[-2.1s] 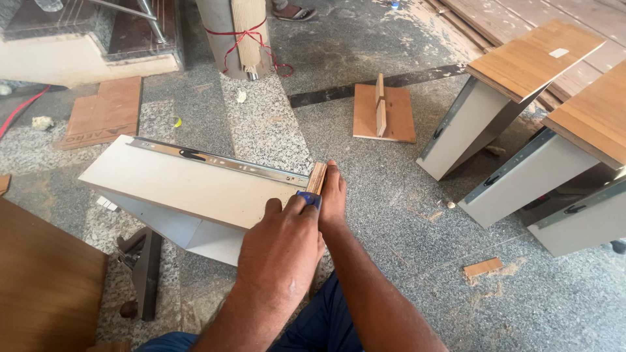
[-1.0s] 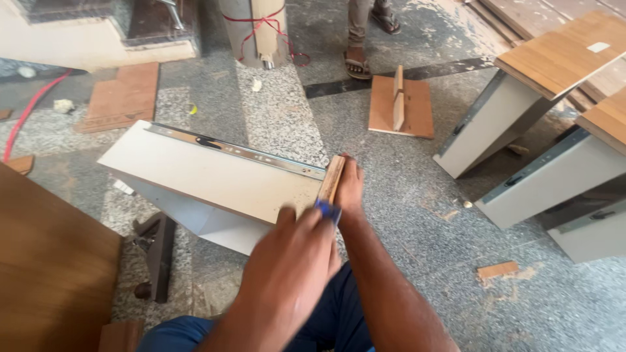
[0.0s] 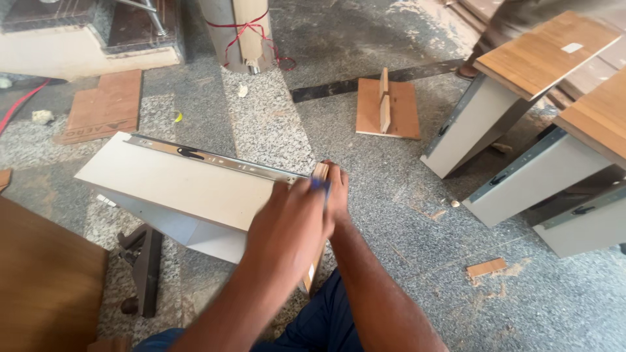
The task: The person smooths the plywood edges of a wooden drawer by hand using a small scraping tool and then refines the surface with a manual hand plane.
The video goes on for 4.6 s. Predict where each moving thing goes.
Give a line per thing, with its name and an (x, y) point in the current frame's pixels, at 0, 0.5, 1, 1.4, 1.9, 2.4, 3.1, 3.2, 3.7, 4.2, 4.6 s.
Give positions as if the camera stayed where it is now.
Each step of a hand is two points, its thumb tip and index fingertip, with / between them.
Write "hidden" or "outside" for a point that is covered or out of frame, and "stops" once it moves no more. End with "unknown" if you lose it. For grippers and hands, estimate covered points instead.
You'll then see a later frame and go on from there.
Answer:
small blue hand plane: (307, 207) (307, 207) (300, 248) (317, 178) (315, 189) (310, 224) (318, 179) (317, 181) (319, 170) (314, 188) (292, 250)
left hand: (324, 218)/(312, 201) (324, 219)/(309, 204) (319, 262)/(308, 240) (336, 175)/(324, 176) (332, 203)/(320, 190) (331, 233)/(324, 199) (332, 182)/(327, 180) (328, 190)/(323, 181) (335, 172)/(330, 168) (326, 185)/(323, 173) (314, 253)/(311, 221)
right hand: (315, 182)/(324, 166) (312, 181)/(323, 164) (336, 157)/(326, 155) (312, 172)/(315, 161) (306, 171)/(302, 168) (324, 171)/(323, 162) (301, 178)/(305, 163) (306, 186)/(310, 169) (318, 163)/(312, 158) (312, 167)/(310, 164) (328, 161)/(318, 161)

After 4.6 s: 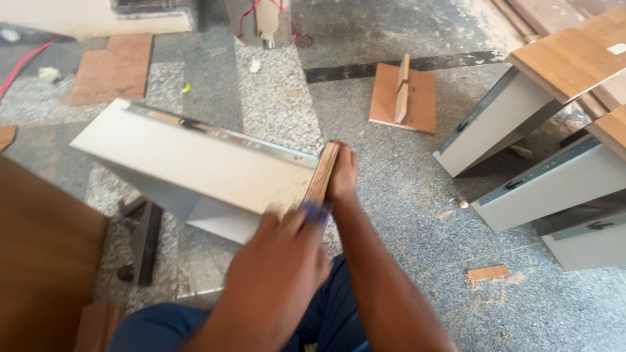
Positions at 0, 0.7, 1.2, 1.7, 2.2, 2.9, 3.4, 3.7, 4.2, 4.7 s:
small blue hand plane: (299, 241) (325, 186) (299, 254) (297, 252) (309, 232) (304, 250) (299, 256) (333, 169) (333, 160) (331, 166)
left hand: (323, 246)/(323, 212) (345, 195)/(336, 174) (318, 274)/(317, 237) (316, 264)/(315, 232) (331, 243)/(325, 214) (326, 261)/(327, 223) (323, 269)/(325, 222) (348, 181)/(341, 170) (351, 165)/(342, 158) (349, 170)/(336, 170)
right hand: (344, 148)/(333, 146) (304, 172)/(302, 165) (348, 151)/(336, 148) (348, 146)/(337, 144) (349, 149)/(339, 145) (347, 151)/(335, 149) (343, 155)/(332, 151) (328, 156)/(325, 149) (322, 156)/(330, 146) (336, 150)/(323, 141)

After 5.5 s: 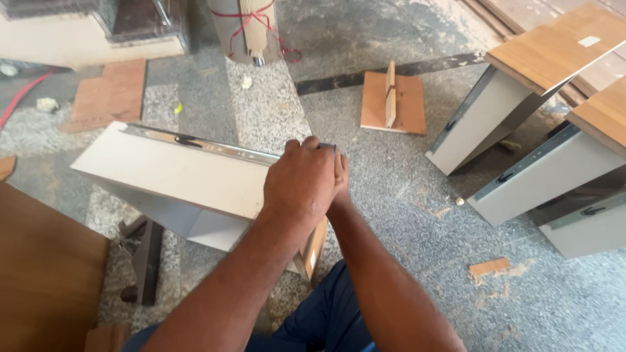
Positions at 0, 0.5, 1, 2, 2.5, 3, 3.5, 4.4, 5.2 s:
small blue hand plane: (315, 168) (315, 164) (315, 166) (295, 259) (297, 243) (312, 196) (319, 166) (299, 200) (293, 238)
white drawer with plywood front: (203, 187) (200, 181) (198, 183) (208, 182) (211, 179) (202, 180) (206, 180) (198, 173) (213, 177)
left hand: (330, 169)/(321, 165) (330, 170)/(320, 162) (328, 174)/(320, 165) (314, 272)/(307, 246) (317, 255)/(312, 226) (323, 206)/(317, 185) (334, 163)/(326, 159) (322, 199)/(317, 169) (313, 251)/(307, 227)
right hand: (311, 156)/(307, 154) (312, 157)/(310, 158) (314, 156)/(311, 154) (337, 146)/(329, 144) (331, 145)/(320, 141) (324, 150)/(318, 148) (323, 146)/(316, 142) (309, 159)/(313, 144) (335, 147)/(325, 144)

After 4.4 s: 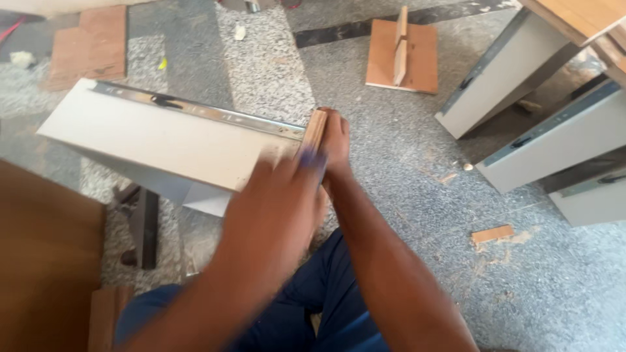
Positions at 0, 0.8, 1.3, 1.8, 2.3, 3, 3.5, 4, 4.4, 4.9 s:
small blue hand plane: (298, 186) (292, 229) (279, 242) (309, 179) (316, 160) (318, 133) (315, 133) (220, 190) (239, 218) (282, 230)
white drawer with plywood front: (191, 151) (207, 156) (197, 158) (197, 156) (199, 156) (194, 154) (192, 155) (185, 161) (185, 161) (204, 158)
left hand: (324, 185)/(319, 151) (314, 243)/(307, 216) (302, 261)/(294, 231) (339, 180)/(323, 167) (330, 180)/(321, 159) (337, 148)/(329, 140) (332, 138)/(325, 132) (237, 176)/(230, 163) (255, 210)/(242, 189) (302, 252)/(290, 226)
right hand: (313, 133)/(318, 115) (341, 119)/(330, 116) (337, 119)/(324, 116) (332, 129)/(325, 122) (310, 136)/(321, 119) (318, 122)/(312, 119) (306, 131)/(309, 116) (341, 156)/(311, 132) (331, 206)/(293, 192) (338, 119)/(321, 126)

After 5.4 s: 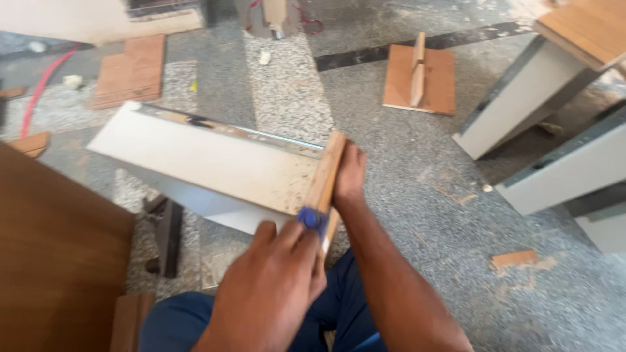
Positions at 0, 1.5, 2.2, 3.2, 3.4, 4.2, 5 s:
small blue hand plane: (298, 247) (310, 206) (252, 198) (263, 240) (286, 245) (295, 242) (342, 139)
left hand: (325, 249)/(319, 221) (328, 222)/(320, 203) (273, 222)/(259, 177) (282, 253)/(275, 220) (305, 262)/(300, 236) (317, 247)/(314, 215) (357, 150)/(350, 137)
right hand: (351, 141)/(341, 135) (337, 138)/(335, 135) (342, 175)/(340, 146) (353, 181)/(336, 155) (356, 140)/(354, 132) (340, 150)/(333, 145) (333, 147)/(328, 139)

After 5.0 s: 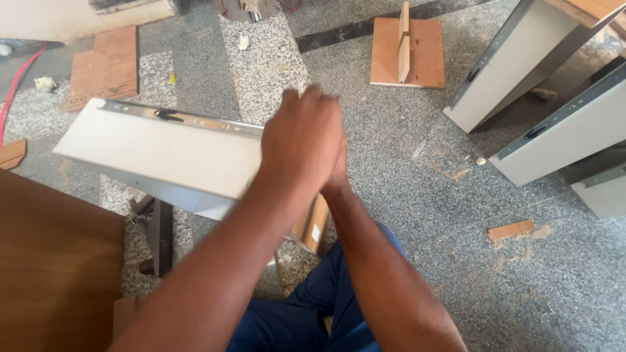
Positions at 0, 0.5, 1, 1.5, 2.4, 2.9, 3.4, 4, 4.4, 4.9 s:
small blue hand plane: (315, 122) (285, 188) (220, 172) (214, 264) (211, 306) (213, 310) (216, 310) (235, 258) (305, 135) (286, 173)
left hand: (331, 132)/(323, 119) (302, 200)/(297, 171) (233, 157)/(219, 138) (226, 252)/(218, 232) (224, 288)/(215, 267) (226, 294)/(218, 275) (228, 296)/(222, 277) (254, 272)/(244, 241) (320, 146)/(312, 128) (307, 179)/(294, 161)
right hand: (312, 131)/(307, 122) (318, 128)/(315, 120) (337, 126)/(327, 103) (309, 218)/(281, 205) (315, 162)/(303, 139) (316, 128)/(307, 119) (327, 123)/(309, 116) (338, 110)/(314, 123) (302, 138)/(305, 129) (311, 133)/(313, 115)

